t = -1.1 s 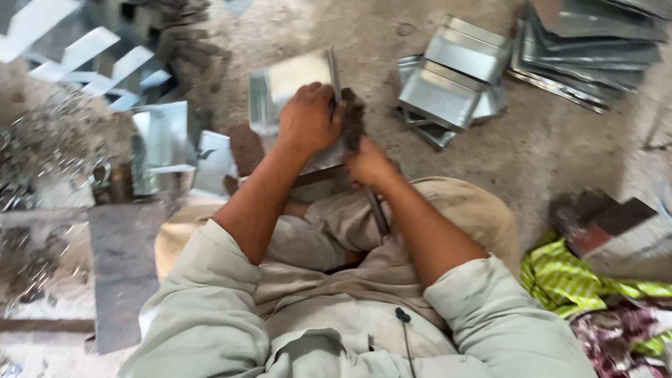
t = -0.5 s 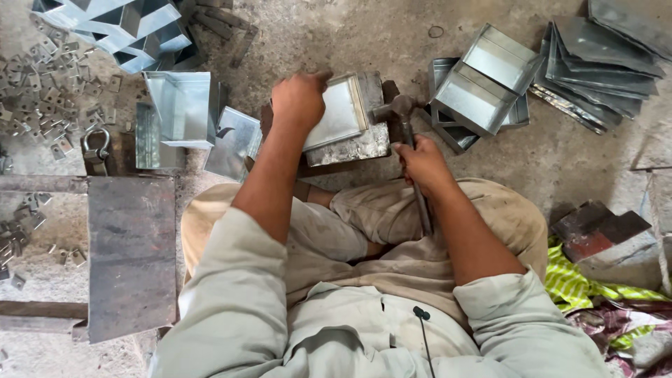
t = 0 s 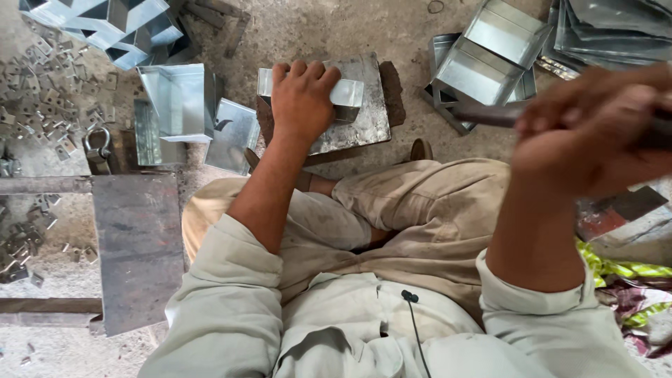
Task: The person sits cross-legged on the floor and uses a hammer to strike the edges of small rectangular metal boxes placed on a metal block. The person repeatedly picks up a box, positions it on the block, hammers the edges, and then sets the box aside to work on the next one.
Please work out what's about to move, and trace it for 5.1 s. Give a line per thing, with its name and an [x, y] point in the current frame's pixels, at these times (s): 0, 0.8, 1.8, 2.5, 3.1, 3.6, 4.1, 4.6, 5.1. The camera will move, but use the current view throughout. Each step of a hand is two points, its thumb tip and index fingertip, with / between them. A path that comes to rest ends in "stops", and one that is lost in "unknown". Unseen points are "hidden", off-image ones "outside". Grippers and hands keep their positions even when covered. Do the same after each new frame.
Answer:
ball-peen hammer: [630, 129] [425, 85] [446, 89] [570, 114] [428, 113] [435, 112] [428, 116] [477, 90] [417, 105]
small rectangular sheet-metal box: [312, 94] [307, 98] [318, 106] [328, 70] [326, 76] [318, 115] [308, 115] stops
left hand: [325, 88]/[331, 81] [319, 94]/[326, 86] [335, 145]/[315, 66] [351, 117]/[292, 45] [337, 125]/[296, 49] [296, 126]/[298, 62] [284, 120]/[263, 123] [330, 99]/[334, 90] [330, 100]/[331, 98]
right hand: [571, 92]/[573, 96] [408, 103]/[421, 83] [429, 104]/[439, 96] [458, 120]/[464, 103] [416, 124]/[418, 117] [422, 122]/[422, 117] [415, 126]/[416, 118] [457, 104]/[462, 105] [409, 114]/[421, 113]

